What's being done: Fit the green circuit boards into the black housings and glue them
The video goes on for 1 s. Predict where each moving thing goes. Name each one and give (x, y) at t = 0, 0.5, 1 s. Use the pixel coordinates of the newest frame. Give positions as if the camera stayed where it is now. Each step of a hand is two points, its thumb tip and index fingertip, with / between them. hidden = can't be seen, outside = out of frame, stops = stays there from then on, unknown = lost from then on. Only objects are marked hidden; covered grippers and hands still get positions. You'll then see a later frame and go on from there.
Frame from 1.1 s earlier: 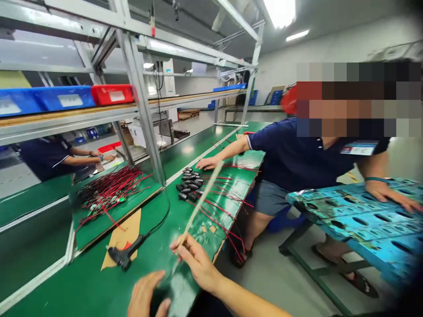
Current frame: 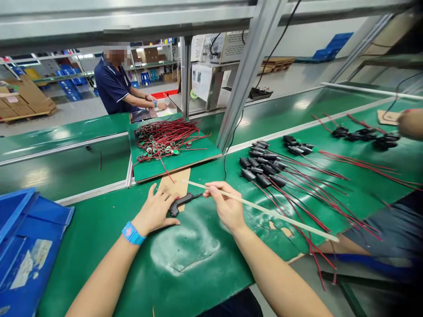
long translucent glue stick: (259, 208) (280, 222) (280, 247)
left hand: (179, 224)/(181, 197) (179, 220)/(180, 196) (182, 211)/(179, 190)
right hand: (210, 187)/(206, 187) (224, 195)/(210, 198) (225, 217)/(205, 221)

